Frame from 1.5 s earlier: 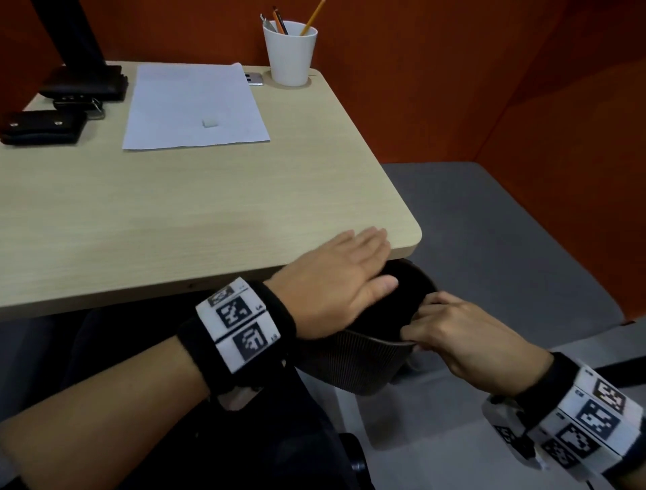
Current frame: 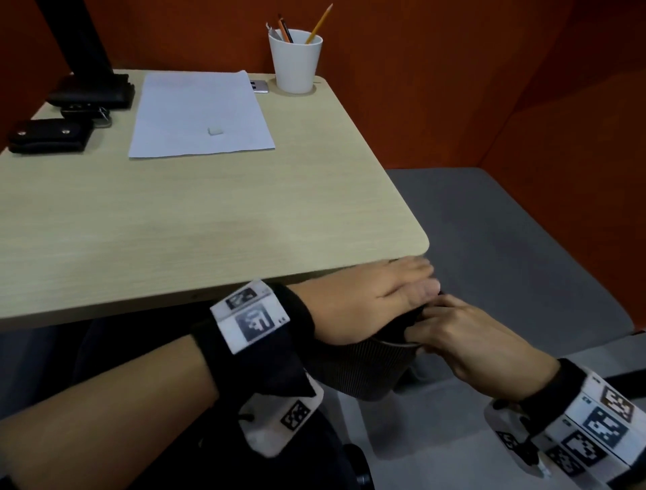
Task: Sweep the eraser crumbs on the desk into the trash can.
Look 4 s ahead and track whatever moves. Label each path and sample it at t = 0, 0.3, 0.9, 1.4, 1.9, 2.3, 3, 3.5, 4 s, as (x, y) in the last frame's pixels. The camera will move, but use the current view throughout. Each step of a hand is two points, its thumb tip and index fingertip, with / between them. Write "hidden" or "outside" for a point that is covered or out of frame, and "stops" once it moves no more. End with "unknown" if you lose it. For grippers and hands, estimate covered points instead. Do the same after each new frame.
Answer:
dark mesh trash can: (363, 346) (359, 328) (375, 320) (368, 326) (376, 351) (373, 339) (379, 359) (384, 356) (354, 385)
left hand: (432, 286)/(427, 269) (350, 188)/(333, 158) (395, 229)/(396, 197) (407, 277)/(402, 226) (399, 303)/(394, 247) (328, 176)/(309, 158) (401, 338)/(411, 303) (348, 321)/(383, 319) (317, 263)/(321, 230)
right hand: (423, 346)/(423, 359) (428, 344)/(428, 358) (454, 353)/(441, 358) (435, 343)/(431, 360) (440, 380)/(440, 390) (442, 364)/(444, 379) (440, 377)/(440, 392) (440, 383)/(439, 400) (369, 395)/(361, 394)

